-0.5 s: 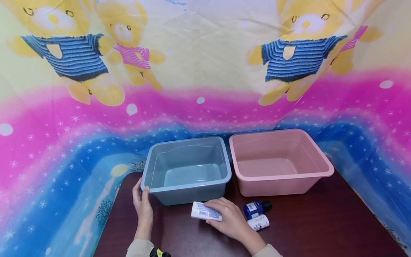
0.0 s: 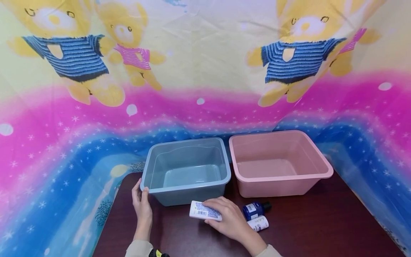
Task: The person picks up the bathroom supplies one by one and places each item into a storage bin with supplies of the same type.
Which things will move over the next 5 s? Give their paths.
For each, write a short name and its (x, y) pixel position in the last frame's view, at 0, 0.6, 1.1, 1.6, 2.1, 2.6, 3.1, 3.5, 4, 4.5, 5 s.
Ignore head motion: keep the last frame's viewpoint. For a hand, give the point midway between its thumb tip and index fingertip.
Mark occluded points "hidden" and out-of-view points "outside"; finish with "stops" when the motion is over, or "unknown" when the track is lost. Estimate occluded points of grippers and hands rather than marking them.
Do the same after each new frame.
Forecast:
white bottle with dark blue cap: (207, 211) (206, 209) (205, 207) (205, 205) (204, 202) (202, 198) (203, 194) (205, 190) (205, 186) (204, 181) (204, 177)
right hand: (205, 213) (203, 211) (203, 209) (202, 206) (202, 204) (200, 199) (200, 195) (202, 191) (202, 188) (202, 183) (202, 178)

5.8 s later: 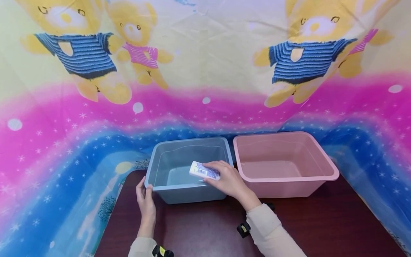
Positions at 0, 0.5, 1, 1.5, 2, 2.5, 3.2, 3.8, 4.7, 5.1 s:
white bottle with dark blue cap: (207, 172) (207, 171) (205, 170) (206, 168) (204, 169) (202, 166) (201, 165) (200, 162) stops
right hand: (205, 173) (205, 172) (204, 171) (204, 169) (202, 170) (201, 168) (199, 166) (199, 163) stops

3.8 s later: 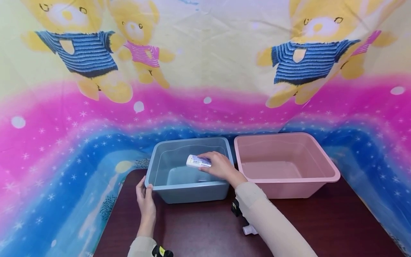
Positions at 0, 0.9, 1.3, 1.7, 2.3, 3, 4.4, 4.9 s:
white bottle with dark blue cap: (201, 162) (202, 161) (202, 160) (202, 160) (202, 161) (202, 161) (204, 178) (204, 178)
right hand: (199, 163) (201, 162) (202, 162) (202, 161) (202, 162) (202, 162) (205, 158) (205, 156)

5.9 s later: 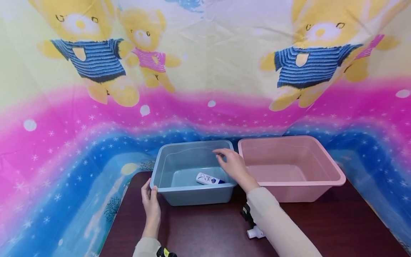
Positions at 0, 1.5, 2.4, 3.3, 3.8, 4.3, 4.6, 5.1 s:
left hand: (153, 183) (153, 183) (153, 183) (152, 183) (148, 187) (144, 196) (144, 200) (155, 202)
right hand: (217, 154) (239, 163) (247, 175) (255, 188) (259, 192) (262, 198) (263, 201) (266, 203)

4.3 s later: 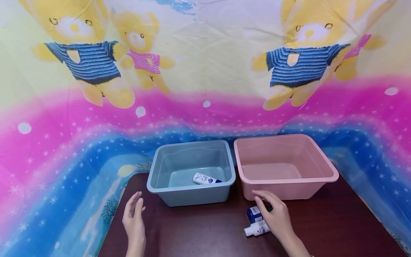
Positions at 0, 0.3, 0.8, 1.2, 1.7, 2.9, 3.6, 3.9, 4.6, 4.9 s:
left hand: (140, 196) (140, 201) (152, 202) (167, 203) (184, 206) (220, 207) (239, 206) (242, 203) (245, 195) (249, 190)
right hand: (257, 196) (258, 198) (262, 200) (265, 202) (271, 206) (278, 213) (284, 214) (287, 218) (289, 225) (288, 228)

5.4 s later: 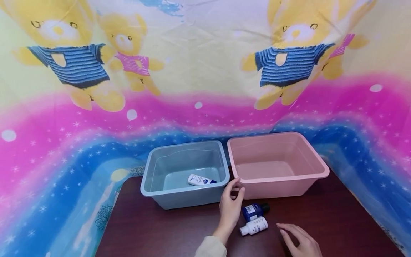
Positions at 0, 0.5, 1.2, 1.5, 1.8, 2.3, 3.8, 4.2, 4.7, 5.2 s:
left hand: (244, 183) (243, 182) (244, 181) (244, 180) (244, 180) (247, 179) (243, 171) stops
right hand: (281, 229) (279, 232) (277, 233) (275, 233) (274, 234) (272, 235) (267, 233) (263, 229) (263, 226) (260, 223)

